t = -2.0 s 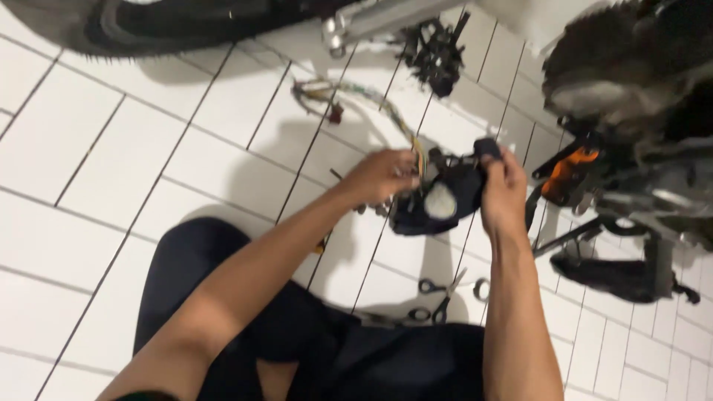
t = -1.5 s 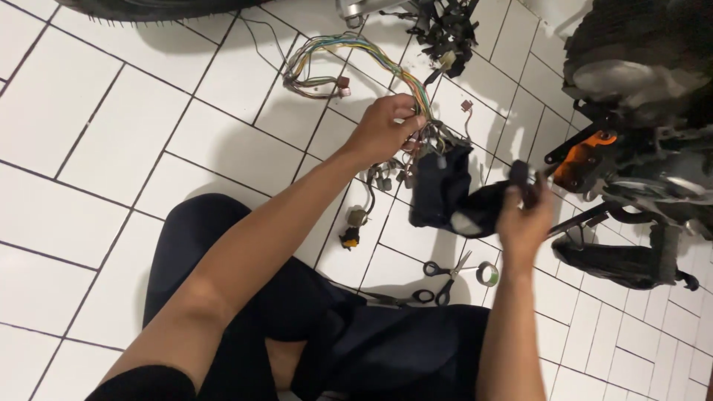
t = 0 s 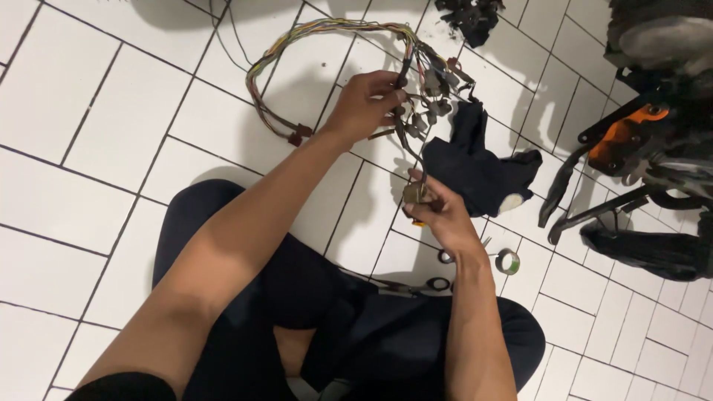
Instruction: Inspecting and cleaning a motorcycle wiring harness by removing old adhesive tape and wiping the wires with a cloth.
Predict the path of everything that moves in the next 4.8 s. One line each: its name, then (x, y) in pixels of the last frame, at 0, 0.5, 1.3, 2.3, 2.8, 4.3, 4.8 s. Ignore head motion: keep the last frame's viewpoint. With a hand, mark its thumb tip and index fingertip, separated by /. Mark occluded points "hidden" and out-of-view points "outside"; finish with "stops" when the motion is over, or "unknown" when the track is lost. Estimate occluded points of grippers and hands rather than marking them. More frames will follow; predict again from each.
multicolored wiring harness: (409, 56) (399, 63) (391, 67) (388, 66) (391, 64) (395, 60) (399, 75)
left hand: (402, 97)/(404, 86) (418, 185)/(413, 172) (413, 176)/(421, 167) (414, 167)/(418, 162) (413, 164)/(415, 160) (393, 159)/(402, 160) (377, 156)/(390, 170)
right hand: (408, 211)/(410, 176) (401, 204)/(409, 158) (435, 170)/(430, 165) (435, 189)/(439, 181) (429, 186)/(436, 189) (403, 181)/(403, 168) (397, 184)/(397, 172)

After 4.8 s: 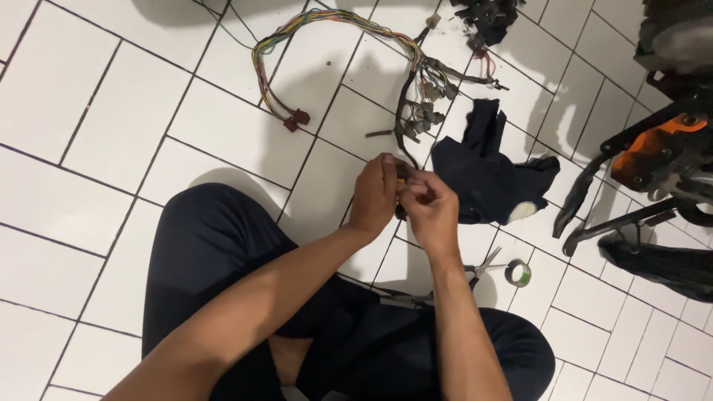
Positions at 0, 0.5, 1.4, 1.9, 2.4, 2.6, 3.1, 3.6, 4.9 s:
dark cloth with a white patch: (490, 175) (490, 175) (490, 175) (490, 175) (490, 175) (483, 169) (492, 163) (548, 178) (458, 139)
left hand: (387, 156)/(400, 170) (386, 152)/(393, 170) (399, 149)/(401, 135) (414, 137)/(398, 136) (417, 137)/(420, 145) (416, 134)/(420, 141) (413, 131)/(422, 137) (413, 129)/(421, 134) (413, 126)/(426, 128)
right hand: (406, 186)/(407, 173) (405, 185)/(406, 172) (422, 186)/(418, 176) (436, 175)/(438, 164) (487, 172)/(481, 162) (464, 191)/(508, 175) (487, 184)/(502, 187) (572, 213)/(598, 197) (471, 175)/(453, 171)

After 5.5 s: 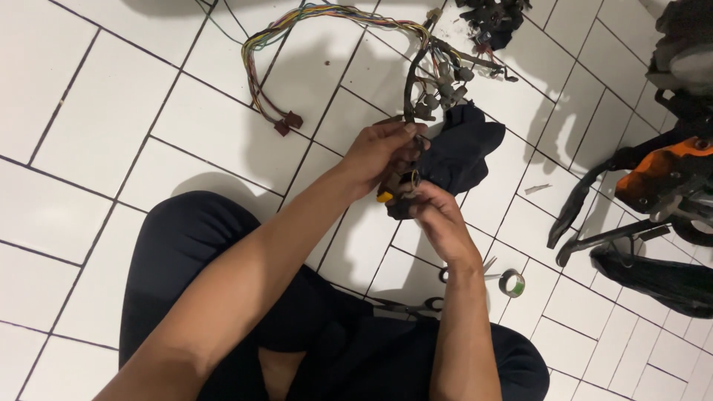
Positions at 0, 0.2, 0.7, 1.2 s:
left hand: (412, 126)/(425, 131) (413, 126)/(423, 131) (416, 127)/(417, 134) (411, 123)/(412, 137)
right hand: (415, 211)/(401, 191) (423, 213)/(416, 192) (431, 212)/(419, 186) (448, 207)/(422, 180)

